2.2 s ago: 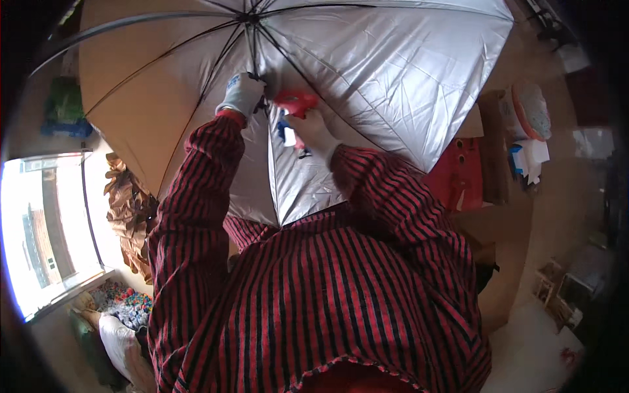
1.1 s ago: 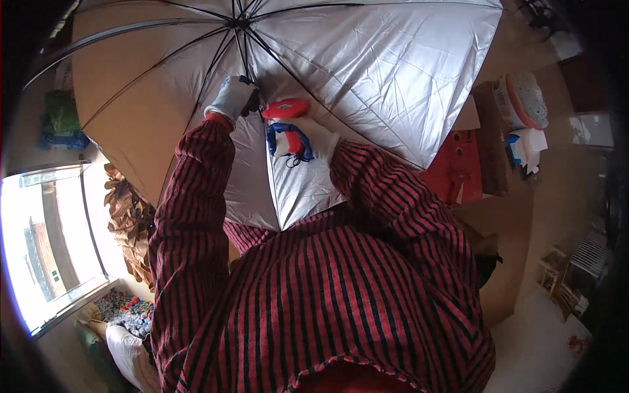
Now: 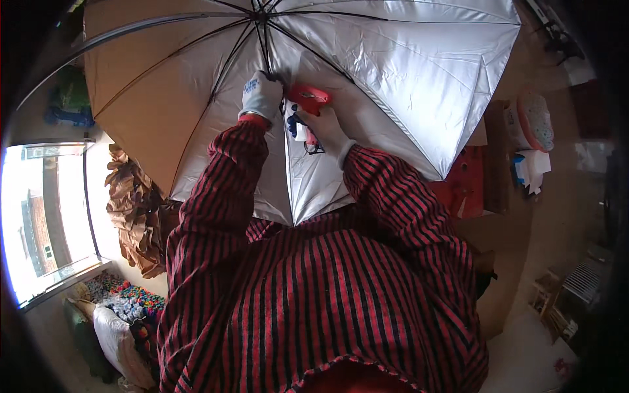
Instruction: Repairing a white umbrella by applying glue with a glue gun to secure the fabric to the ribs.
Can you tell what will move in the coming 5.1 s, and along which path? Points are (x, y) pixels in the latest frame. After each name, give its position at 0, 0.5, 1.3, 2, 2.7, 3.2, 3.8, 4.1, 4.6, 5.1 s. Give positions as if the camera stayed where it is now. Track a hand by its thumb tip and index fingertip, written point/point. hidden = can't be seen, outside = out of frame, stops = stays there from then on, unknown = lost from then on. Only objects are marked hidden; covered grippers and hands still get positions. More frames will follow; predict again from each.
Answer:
tan umbrella with silver lining: (273, 49) (274, 50) (274, 49) (268, 31) (281, 59) (276, 64) (277, 60) (277, 60) (268, 60) (277, 49)
red glue gun: (308, 102) (300, 115) (307, 116) (303, 102) (301, 118) (300, 131) (296, 130) (301, 128) (295, 126) (313, 96)
left hand: (278, 80)/(265, 80) (279, 84)/(277, 91) (280, 83)/(277, 92) (237, 64)/(235, 59) (271, 95)/(258, 95) (276, 91)/(270, 99) (277, 96)/(272, 104) (278, 97)/(274, 102) (270, 102)/(267, 106) (231, 71)/(221, 67)
right hand: (299, 112)/(299, 113) (290, 127)/(292, 131) (300, 121)/(295, 124) (292, 109)/(288, 114) (291, 128)/(291, 130) (290, 138)/(289, 142) (287, 142)/(287, 145) (291, 136)/(290, 137) (285, 131)/(283, 136) (302, 108)/(301, 108)

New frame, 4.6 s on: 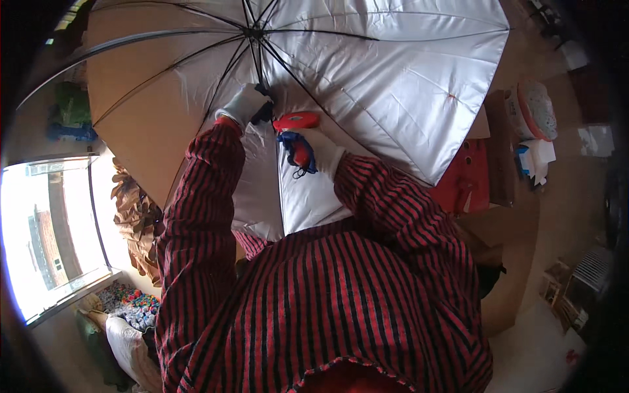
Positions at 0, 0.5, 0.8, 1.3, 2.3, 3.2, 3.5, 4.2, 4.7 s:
tan umbrella with silver lining: (267, 61) (276, 49) (275, 54) (280, 53) (284, 53) (269, 45) (273, 51) (269, 54) (275, 54)
red glue gun: (297, 126) (313, 95) (319, 101) (308, 117) (313, 118) (318, 93) (318, 107) (302, 114) (302, 119)
left hand: (271, 102)/(268, 106) (230, 73)/(221, 69) (272, 90)/(260, 94) (280, 86)/(277, 96) (282, 91)/(281, 92) (224, 71)/(214, 65) (269, 96)/(252, 87) (273, 89)/(268, 95) (279, 87)/(275, 98)
right hand: (287, 131)/(285, 137) (303, 107)/(302, 108) (308, 110)/(308, 112) (296, 126)/(296, 126) (303, 125)/(302, 126) (306, 102)/(306, 106) (308, 117)/(307, 123) (291, 127)/(292, 130) (295, 133)/(296, 135)

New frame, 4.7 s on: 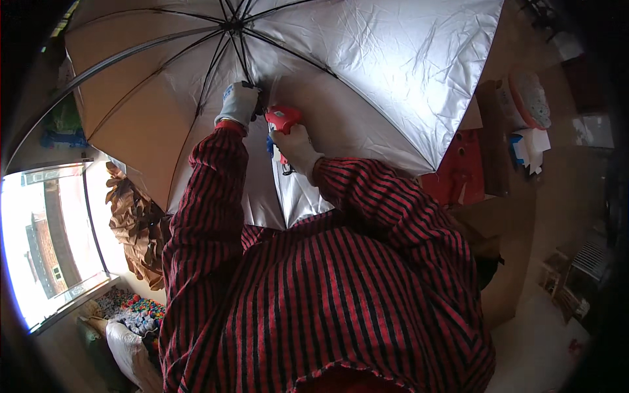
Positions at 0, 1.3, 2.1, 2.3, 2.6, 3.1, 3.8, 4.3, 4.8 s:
tan umbrella with silver lining: (251, 57) (241, 60) (246, 44) (251, 37) (255, 37) (174, 31) (81, 121) (125, 119) (204, 146)
left hand: (258, 90)/(254, 100) (248, 97)/(250, 101) (197, 49)/(222, 50) (213, 30)/(243, 37) (233, 23)/(244, 34) (173, 19)/(174, 24) (84, 112)/(96, 102) (186, 111)/(190, 100) (273, 170)/(279, 163)
right hand: (277, 134)/(277, 136) (291, 129)/(288, 133) (425, 175)/(431, 174) (430, 174)/(444, 169) (433, 177)/(450, 172) (455, 159)/(465, 156) (381, 156)/(371, 184) (354, 115)/(347, 134) (322, 125)/(324, 137)

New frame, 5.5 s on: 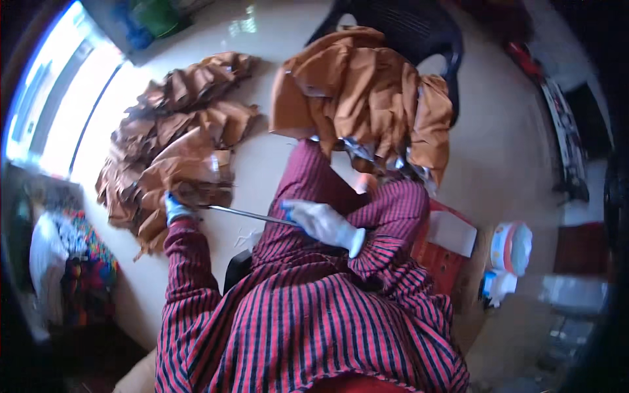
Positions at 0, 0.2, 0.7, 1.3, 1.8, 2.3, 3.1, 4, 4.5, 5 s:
tan umbrella with silver lining: (189, 175) (176, 173) (222, 168) (132, 124) (142, 146) stops
tan umbrella with silver lining: (431, 128) (431, 128) (431, 128) (431, 128) (424, 122) (412, 98) (388, 108) (379, 120) (341, 120) (361, 120)
left hand: (194, 187)/(190, 183) (188, 191)/(182, 190) (234, 197)/(223, 179) (119, 142)/(104, 135) (244, 175)/(250, 171) (322, 152)/(326, 146) (376, 98)/(375, 93) (308, 162)/(301, 142) (245, 122)/(246, 120) (331, 177)/(323, 175)
right hand: (302, 213)/(297, 205) (385, 180)/(375, 160) (226, 225)/(219, 195) (391, 157)/(399, 150) (409, 136)/(420, 140) (406, 161)/(397, 161) (408, 186)/(404, 179) (373, 169)/(369, 176) (382, 189)/(368, 191) (368, 210)/(357, 205)

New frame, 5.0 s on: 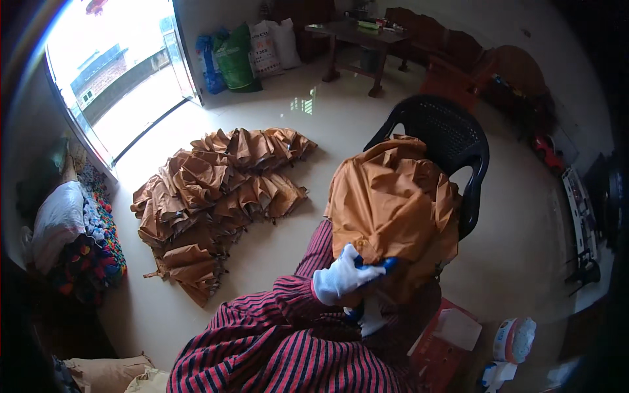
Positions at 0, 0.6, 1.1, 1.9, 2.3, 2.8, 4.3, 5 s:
tan umbrella with silver lining: (393, 221) (404, 206) (394, 218) (369, 232) (339, 240) (327, 251) (288, 203) (232, 155)
left hand: (375, 259)/(369, 257) (332, 270)/(336, 268) (327, 233)/(331, 234) (259, 226)/(264, 220) (236, 207)/(236, 199) (250, 266)/(254, 261) (325, 255)/(321, 241) (254, 165)/(263, 171)
right hand: (386, 295)/(377, 290) (380, 263)/(369, 256) (399, 275)/(385, 275) (382, 269)/(368, 274) (392, 265)/(382, 263) (365, 280)/(353, 285) (333, 277)/(330, 266) (292, 247)/(291, 252)

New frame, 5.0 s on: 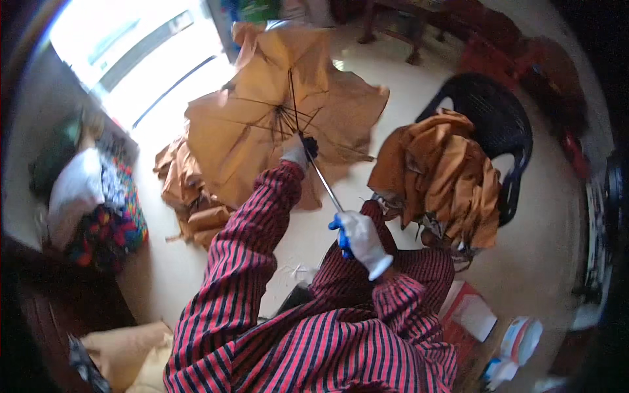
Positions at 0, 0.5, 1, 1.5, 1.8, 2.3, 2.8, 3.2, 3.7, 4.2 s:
tan umbrella with silver lining: (283, 113) (333, 46) (339, 49) (341, 60) (372, 69) (355, 124) (453, 194) (458, 202) (448, 206) (450, 211)
left hand: (302, 124)/(311, 131) (336, 70)/(352, 81) (308, 38)/(321, 40) (270, 12)/(287, 17) (289, 5)/(294, 28) (376, 78)/(380, 74) (455, 190)/(450, 190) (448, 210)/(445, 208) (411, 251)/(409, 238) (408, 232)/(406, 214)
right hand: (342, 222)/(339, 226) (377, 238)/(374, 223) (400, 310)/(388, 306) (390, 322)/(383, 316) (396, 351)/(381, 341) (437, 286)/(439, 277) (409, 312)/(409, 303) (454, 268)/(467, 260) (455, 261)/(463, 257) (458, 261)/(466, 255)

